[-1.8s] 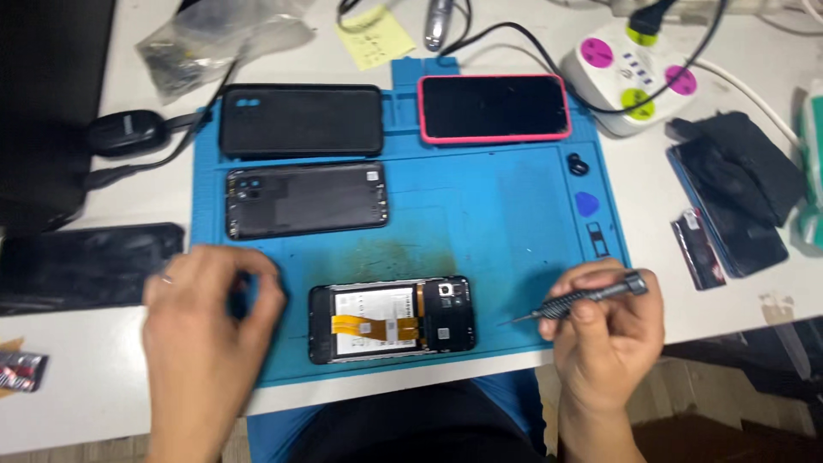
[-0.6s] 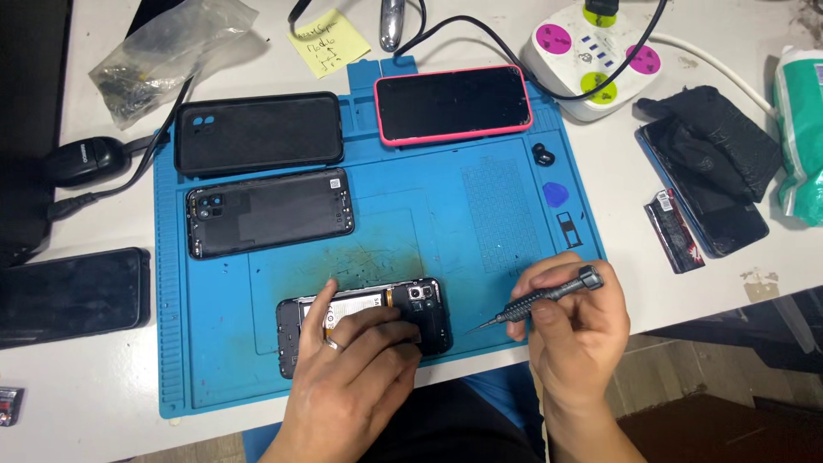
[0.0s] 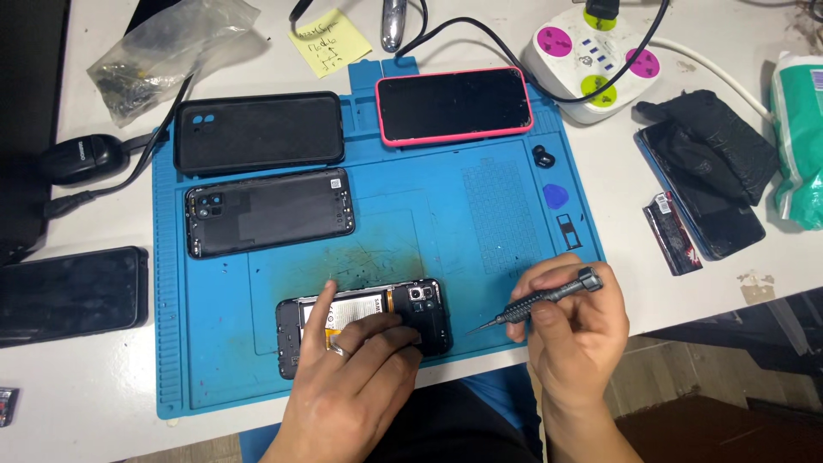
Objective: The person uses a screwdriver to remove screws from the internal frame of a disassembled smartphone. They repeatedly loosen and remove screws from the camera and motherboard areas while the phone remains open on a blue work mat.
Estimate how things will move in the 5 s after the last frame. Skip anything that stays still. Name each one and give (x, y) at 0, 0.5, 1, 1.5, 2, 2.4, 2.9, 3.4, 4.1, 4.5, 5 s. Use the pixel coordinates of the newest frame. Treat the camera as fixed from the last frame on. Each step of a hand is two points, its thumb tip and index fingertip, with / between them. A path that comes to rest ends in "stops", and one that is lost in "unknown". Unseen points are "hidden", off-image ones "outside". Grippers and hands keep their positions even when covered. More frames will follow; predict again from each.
gray precision screwdriver: (538, 300) (539, 302) (537, 301) (537, 301) (537, 301) (537, 300) (536, 301) (477, 335) (462, 341) (456, 361) (435, 353)
opened smartphone with exposed battery: (364, 328) (365, 328) (364, 328) (364, 329) (364, 329) (365, 328) (365, 329) (357, 329) (351, 331) (350, 331) (343, 333)
left hand: (416, 354)/(413, 359) (409, 353)/(409, 355) (416, 353)/(414, 360) (416, 355)/(413, 362) (416, 357)/(414, 359) (410, 359)/(416, 354) (411, 370)/(419, 362) (383, 392)/(403, 364) (372, 388)/(392, 362) (369, 388)/(389, 361) (367, 386)/(379, 366)
right hand: (540, 298)/(545, 288) (542, 299)/(546, 289) (539, 299)/(544, 289) (539, 299)/(545, 289) (539, 299)/(544, 289) (539, 299)/(544, 289) (540, 302)/(543, 289) (477, 341)/(476, 321) (455, 349)/(463, 331) (432, 368)/(445, 350) (419, 361)/(434, 347)

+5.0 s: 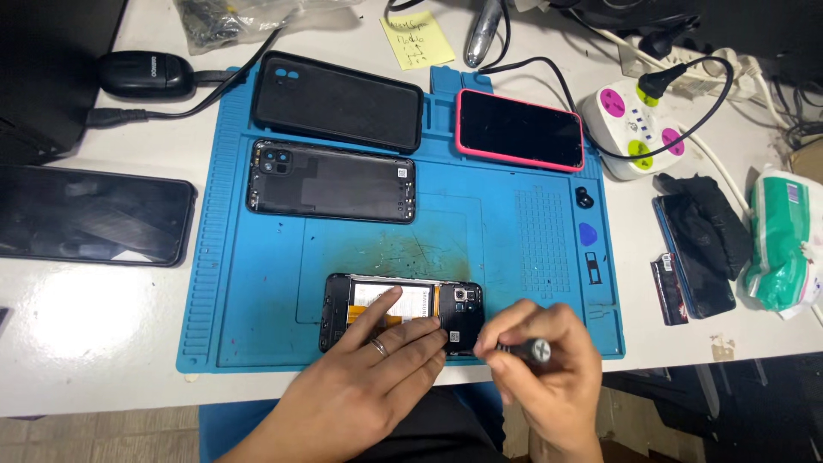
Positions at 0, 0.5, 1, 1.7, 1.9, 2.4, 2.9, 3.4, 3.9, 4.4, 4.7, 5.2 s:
gray precision screwdriver: (512, 351) (500, 359) (515, 356) (499, 360) (488, 369) (494, 356) (513, 359) (523, 367) (597, 313) (599, 321) (617, 327) (620, 328)
left hand: (433, 372)/(447, 355) (431, 374)/(442, 356) (429, 376)/(443, 357) (427, 373)/(441, 359) (428, 377)/(437, 363) (424, 376)/(435, 363) (422, 376)/(433, 366) (432, 370)/(436, 361) (267, 237)/(265, 230) (324, 238)/(317, 244) (356, 247)/(346, 254) (514, 347)/(513, 348)
right hand: (496, 356)/(509, 346) (501, 365)/(493, 351) (497, 358)/(506, 351) (504, 362)/(483, 343) (476, 372)/(487, 358) (498, 364)/(484, 348) (490, 358)/(499, 350) (484, 359)/(515, 362) (581, 303)/(596, 305) (591, 315)/(602, 310) (612, 322)/(620, 318) (608, 323)/(617, 319)

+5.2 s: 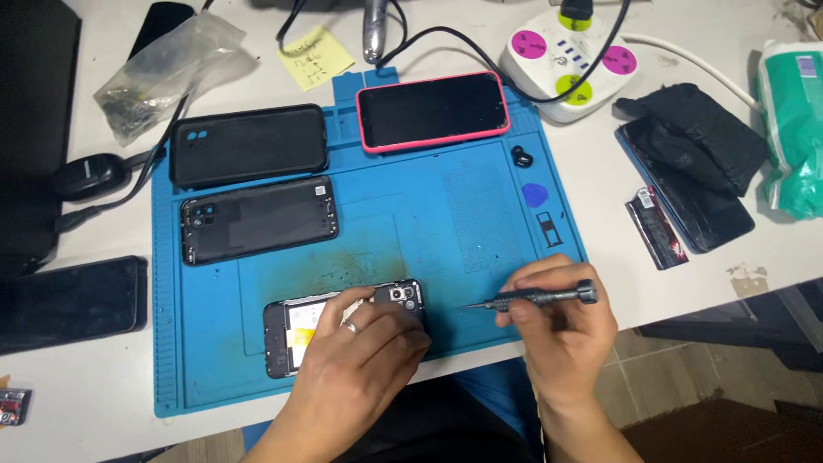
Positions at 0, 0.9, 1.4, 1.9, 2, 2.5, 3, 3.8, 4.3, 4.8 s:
left hand: (423, 343)/(423, 343) (420, 338)/(423, 343) (411, 353)/(415, 346) (418, 354)/(423, 348) (423, 351)/(427, 348) (405, 345)/(400, 351) (412, 355)/(416, 351) (406, 346)/(413, 340) (441, 359)/(425, 359) (381, 320)/(383, 323)

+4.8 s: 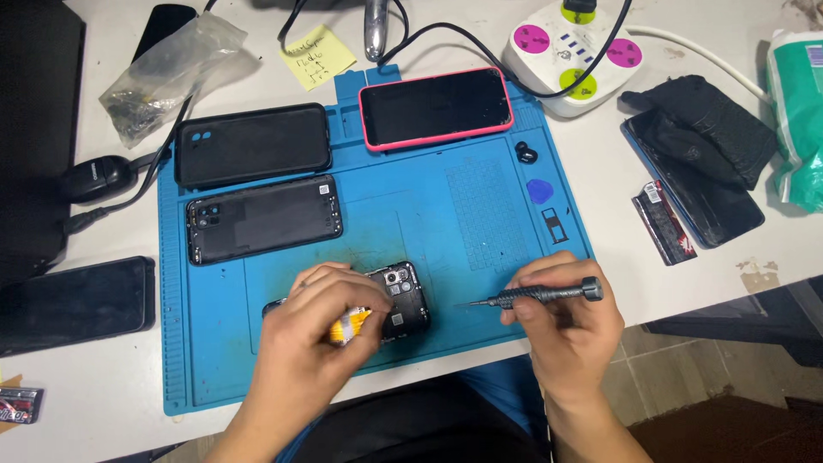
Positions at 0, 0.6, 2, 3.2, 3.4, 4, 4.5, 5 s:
gray precision screwdriver: (535, 296) (533, 296) (537, 296) (538, 299) (539, 299) (515, 296) (471, 299) (470, 301)
opened smartphone with exposed battery: (347, 315) (345, 318) (350, 316) (350, 318) (349, 319) (348, 315) (337, 312) (330, 314)
left hand: (386, 314)/(388, 318) (396, 320)/(404, 309) (409, 331)/(406, 317) (419, 346)/(423, 338) (420, 344)/(423, 335) (390, 346)/(376, 275) (387, 344)/(365, 266) (383, 341)/(359, 268)
right hand: (517, 296)/(533, 286) (517, 296)/(533, 287) (520, 300)/(531, 286) (522, 302)/(534, 289) (521, 302)/(534, 289) (509, 305)/(505, 280) (465, 309)/(463, 288) (465, 310)/(464, 292)

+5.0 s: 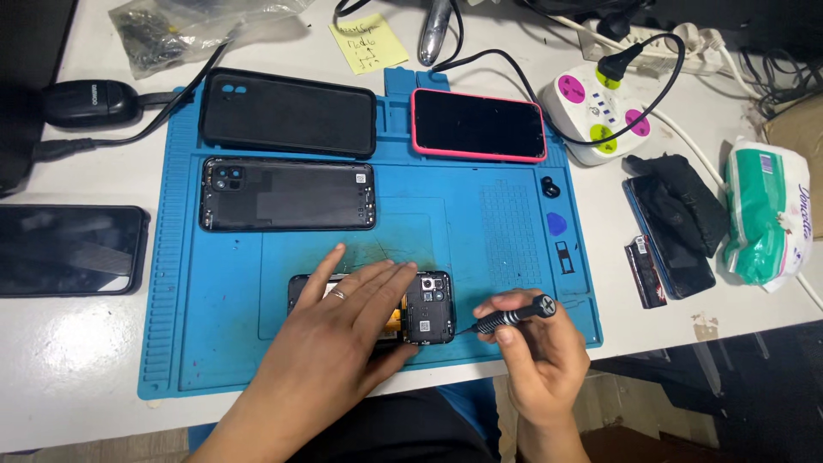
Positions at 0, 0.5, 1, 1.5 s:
gray precision screwdriver: (508, 318) (507, 322) (497, 315) (487, 329)
right hand: (505, 326)/(501, 308) (498, 329)/(496, 311) (509, 315)/(487, 300) (496, 326)/(493, 322)

